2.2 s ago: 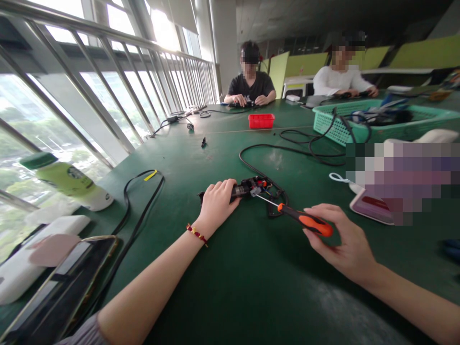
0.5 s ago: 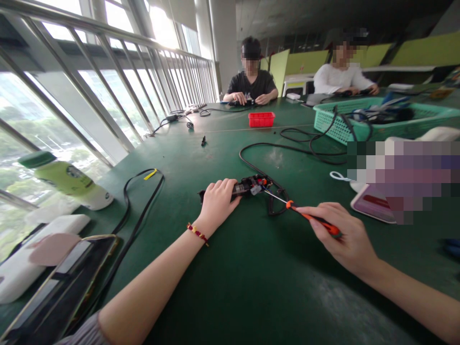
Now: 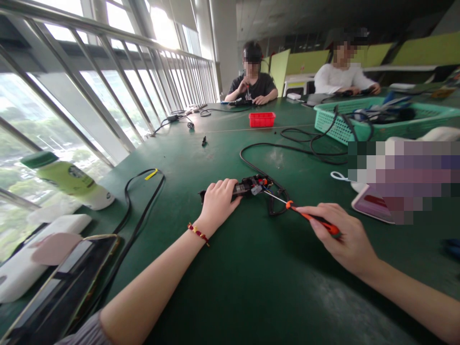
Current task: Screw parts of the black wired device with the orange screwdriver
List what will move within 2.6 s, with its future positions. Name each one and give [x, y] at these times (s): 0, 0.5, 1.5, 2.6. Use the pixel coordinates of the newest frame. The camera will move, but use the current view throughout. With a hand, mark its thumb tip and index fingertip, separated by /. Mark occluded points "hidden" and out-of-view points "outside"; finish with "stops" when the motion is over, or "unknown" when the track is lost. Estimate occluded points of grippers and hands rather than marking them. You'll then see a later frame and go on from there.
right hand: [312, 220]/[300, 214] [318, 216]/[310, 202] [317, 221]/[314, 205] [312, 221]/[314, 204]

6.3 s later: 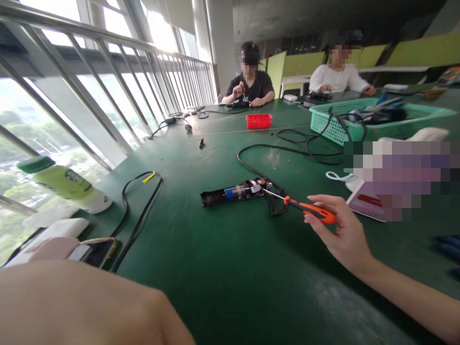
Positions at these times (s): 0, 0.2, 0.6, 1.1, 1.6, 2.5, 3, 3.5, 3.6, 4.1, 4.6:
orange and black screwdriver: [310, 209] [310, 206] [309, 207] [313, 217] [315, 213] [300, 229] [299, 231] [300, 229] [301, 226] [309, 209] [297, 214]
black wired device: [240, 192] [240, 192] [240, 189] [241, 193] [243, 192] [188, 177] [162, 179] [166, 175] [177, 175] [250, 191] [247, 186]
right hand: [307, 217]/[310, 201] [308, 217]/[314, 198] [308, 217]/[313, 198] [309, 221]/[308, 206] [310, 218]/[311, 203] [293, 239]/[281, 228] [293, 239]/[279, 229] [294, 238]/[282, 229] [296, 235]/[284, 226] [299, 219]/[293, 199] [293, 226]/[284, 209]

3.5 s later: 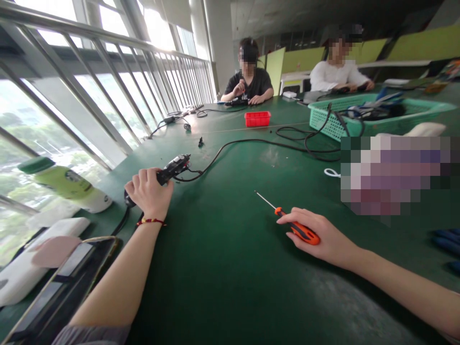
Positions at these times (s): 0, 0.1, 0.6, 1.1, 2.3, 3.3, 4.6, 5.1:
orange and black screwdriver: [297, 226] [298, 223] [306, 206] [295, 211] [304, 206] [301, 224] stops
black wired device: [165, 174] [176, 174] [248, 189] [245, 184] [245, 184] [239, 187] stops
left hand: [167, 180]/[162, 172] [177, 180]/[174, 171] [240, 194]/[237, 179] [171, 186]/[175, 174] [248, 207]/[253, 208] [249, 212]/[254, 211] [250, 213]/[251, 209] [243, 212]/[244, 209]
right hand: [291, 235]/[280, 226] [293, 231]/[282, 223] [296, 216]/[291, 197] [291, 223]/[281, 206] [296, 212]/[291, 202] [294, 233]/[286, 224] [290, 234]/[283, 223] [289, 233]/[283, 222]

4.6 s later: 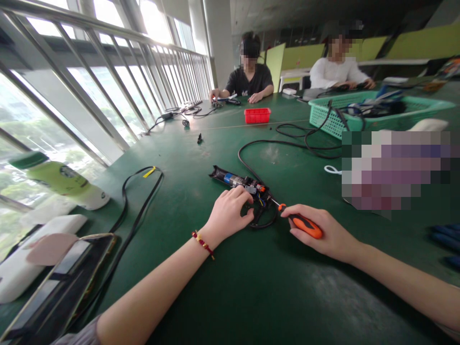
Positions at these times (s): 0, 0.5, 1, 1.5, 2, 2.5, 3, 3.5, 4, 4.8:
orange and black screwdriver: [298, 219] [299, 220] [298, 220] [298, 220] [297, 220] [296, 220] [297, 221] [296, 221] [295, 220] [314, 213]
left hand: [250, 210]/[251, 206] [243, 209]/[244, 206] [244, 207]/[244, 206] [244, 202]/[245, 203] [240, 192]/[244, 193] [244, 191]/[249, 190] [246, 211]/[249, 207] [248, 194]/[250, 194] [253, 197]/[256, 195] [244, 197]/[238, 175]
right hand: [291, 230]/[284, 219] [290, 230]/[283, 218] [290, 231]/[284, 219] [290, 232]/[283, 219] [289, 231]/[282, 219] [288, 232]/[281, 218] [289, 232]/[281, 219] [288, 232]/[281, 218] [287, 232]/[280, 218] [308, 224]/[308, 209]

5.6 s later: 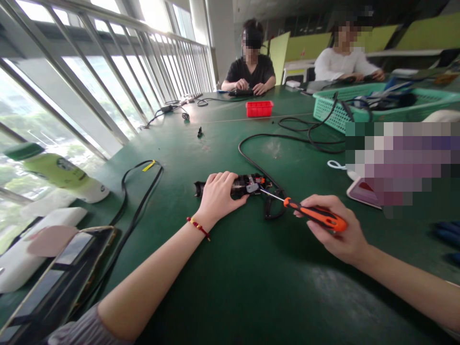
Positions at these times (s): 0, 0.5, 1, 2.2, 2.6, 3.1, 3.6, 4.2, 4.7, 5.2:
right hand: [306, 221]/[305, 208] [315, 218]/[319, 202] [317, 216]/[318, 202] [316, 220]/[316, 202] [313, 220]/[315, 202] [313, 218]/[313, 203] [309, 220]/[312, 207] [314, 218]/[319, 198] [310, 222]/[314, 203] [312, 220]/[314, 201]

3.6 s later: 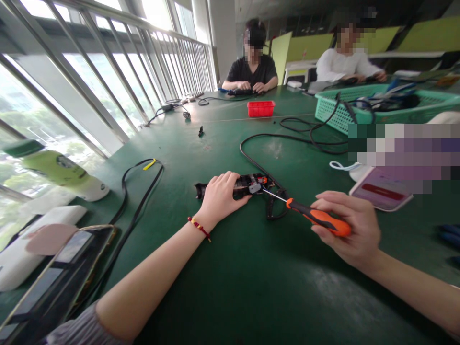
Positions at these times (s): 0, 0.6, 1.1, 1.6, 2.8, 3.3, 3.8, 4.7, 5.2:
orange and black screwdriver: [317, 217] [317, 208] [318, 218] [317, 213] [319, 206] [320, 207] [318, 210] [317, 215] [317, 207]
right hand: [313, 221]/[317, 208] [317, 219]/[323, 199] [313, 223]/[318, 204] [315, 221]/[319, 202] [316, 216]/[322, 197] [329, 219]/[327, 195] [326, 221]/[324, 202] [321, 222]/[320, 206] [322, 221]/[325, 198]

